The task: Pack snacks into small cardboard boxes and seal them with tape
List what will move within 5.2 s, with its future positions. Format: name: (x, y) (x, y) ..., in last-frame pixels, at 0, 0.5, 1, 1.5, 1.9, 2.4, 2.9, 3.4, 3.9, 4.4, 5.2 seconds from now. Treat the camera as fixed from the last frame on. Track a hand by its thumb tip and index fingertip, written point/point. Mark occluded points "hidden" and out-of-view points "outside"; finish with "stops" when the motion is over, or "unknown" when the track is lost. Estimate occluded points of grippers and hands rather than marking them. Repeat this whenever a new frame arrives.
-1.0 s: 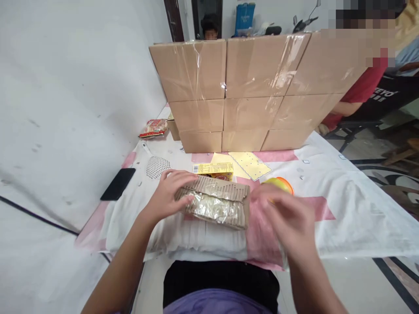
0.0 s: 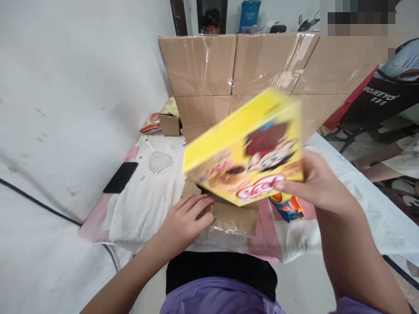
small cardboard box with torn flaps: (221, 214) (222, 201) (221, 193) (218, 188) (218, 187) (222, 191) (223, 189) (223, 187) (220, 189) (218, 190) (216, 191)
yellow snack carton: (245, 148) (227, 169) (223, 184) (222, 182) (222, 184) (227, 187) (235, 185) (233, 183) (233, 186) (230, 186) (219, 188)
left hand: (202, 214)/(207, 220) (218, 241)/(221, 202) (197, 189)/(194, 183) (195, 183)/(193, 166) (194, 184)/(189, 161) (194, 196)/(196, 172) (234, 192)/(242, 179) (231, 189)/(246, 178) (236, 189)/(245, 174) (237, 192)/(241, 183) (197, 199)/(202, 179)
right hand: (266, 183)/(259, 155) (242, 180)/(239, 158) (238, 189)/(222, 171) (234, 183)/(222, 171) (231, 185)/(228, 183) (251, 168)/(253, 161) (249, 170)/(249, 168) (254, 170)/(252, 171) (251, 168)/(247, 170) (254, 169)/(250, 171) (254, 170)/(248, 163)

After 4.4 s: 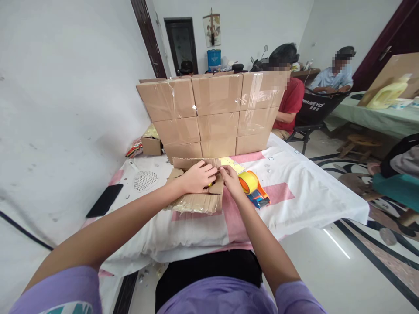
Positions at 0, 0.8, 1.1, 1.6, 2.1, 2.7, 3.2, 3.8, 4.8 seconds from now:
yellow snack carton: (206, 184) (193, 184) (193, 184) hidden hidden hidden hidden hidden hidden
orange and blue tape dispenser: (253, 188) (253, 188) (253, 188) (253, 188) (253, 188) (253, 188) (260, 191) (271, 206) (273, 209)
left hand: (211, 188)/(214, 180) (173, 193)/(179, 180) (173, 207)/(175, 192) (184, 186)/(187, 181) (196, 195)/(197, 181) (197, 196)/(197, 183) (216, 211)/(217, 199) (268, 212)/(261, 189) (270, 231)/(273, 191)
right hand: (219, 166)/(219, 169) (220, 166)/(216, 163) (219, 166)/(215, 167) (220, 168)/(216, 171) (215, 172)/(215, 175) (236, 187)/(235, 185) (262, 190)/(260, 185) (306, 215)/(293, 213) (275, 208)/(267, 210)

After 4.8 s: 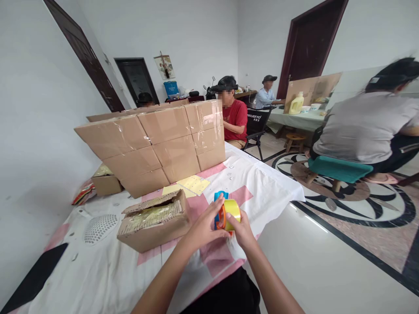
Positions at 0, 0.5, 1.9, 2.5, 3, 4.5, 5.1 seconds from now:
small cardboard box with torn flaps: (155, 222) (155, 222) (155, 222) (155, 222) (155, 222) (178, 172) (237, 151)
orange and blue tape dispenser: (226, 214) (230, 207) (224, 278) (227, 198) (230, 194) stops
strip of clear tape: hidden hidden hidden (143, 229) (158, 220) hidden hidden
left hand: (229, 235)/(224, 198) (223, 218)/(223, 224) unknown
right hand: (225, 213)/(222, 216) (232, 200)/(225, 198) (254, 250)/(243, 282) (220, 178)/(223, 185) (163, 210)/(164, 210) (199, 198)/(207, 160) (237, 159)/(251, 146)

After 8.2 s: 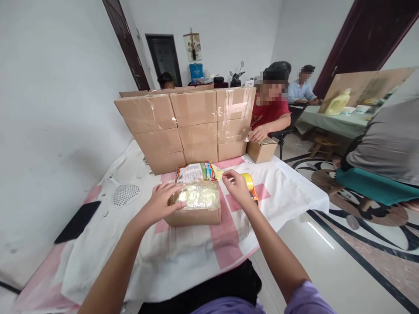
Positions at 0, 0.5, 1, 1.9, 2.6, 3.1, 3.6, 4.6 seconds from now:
small cardboard box with tape-covered lid: (193, 204) (191, 206) (192, 198) (187, 202) (183, 192) (180, 195) (185, 195) (187, 193)
colorful plastic snack bag: (196, 174) (195, 173) (191, 173) (174, 174) (184, 185) stops
left hand: (184, 201)/(184, 191) (188, 219)/(185, 216) (182, 203)/(177, 203) (157, 196)/(157, 194) (170, 192)/(176, 187) (159, 191)/(158, 179) (167, 203)/(170, 190) (197, 207)/(200, 192)
right hand: (224, 177)/(222, 178) (210, 169)/(211, 168) unknown

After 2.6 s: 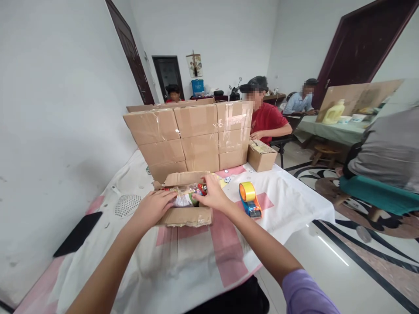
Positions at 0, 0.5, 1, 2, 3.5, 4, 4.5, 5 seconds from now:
orange and blue tape dispenser: (249, 199) (249, 199) (249, 199) (249, 199) (245, 210) (239, 217) (243, 243) (246, 203)
strip of clear tape: hidden hidden hidden hidden hidden hidden (222, 265) (169, 229)
left hand: (173, 202)/(179, 196) (163, 201)/(161, 188) (170, 213)/(173, 199) (200, 217)/(202, 201) (207, 208)/(205, 194) (236, 236)/(238, 252) (213, 253)/(212, 259) (167, 225)/(172, 223)
right hand: (196, 193)/(200, 181) (203, 180)/(201, 181) (210, 178)/(209, 178) (208, 186)/(205, 189) (243, 201)/(241, 200) (250, 206)/(239, 211) (264, 223)/(246, 243) (252, 185)/(246, 193)

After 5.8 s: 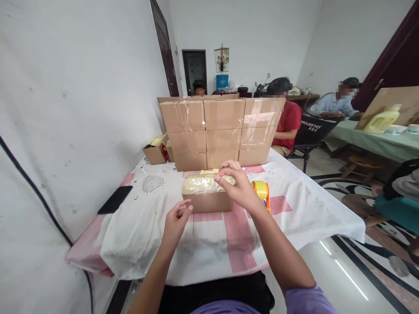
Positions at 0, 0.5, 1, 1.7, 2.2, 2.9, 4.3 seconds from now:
strip of clear tape: (204, 192) (205, 181) hidden hidden hidden hidden hidden
left hand: (193, 204)/(192, 201) (205, 195)/(210, 188) (204, 196)/(209, 191) (205, 195)/(210, 189) (197, 196)/(200, 190) (205, 197)/(208, 192) (183, 183)/(182, 184)
right hand: (212, 176)/(214, 183) (202, 180)/(205, 178) unknown

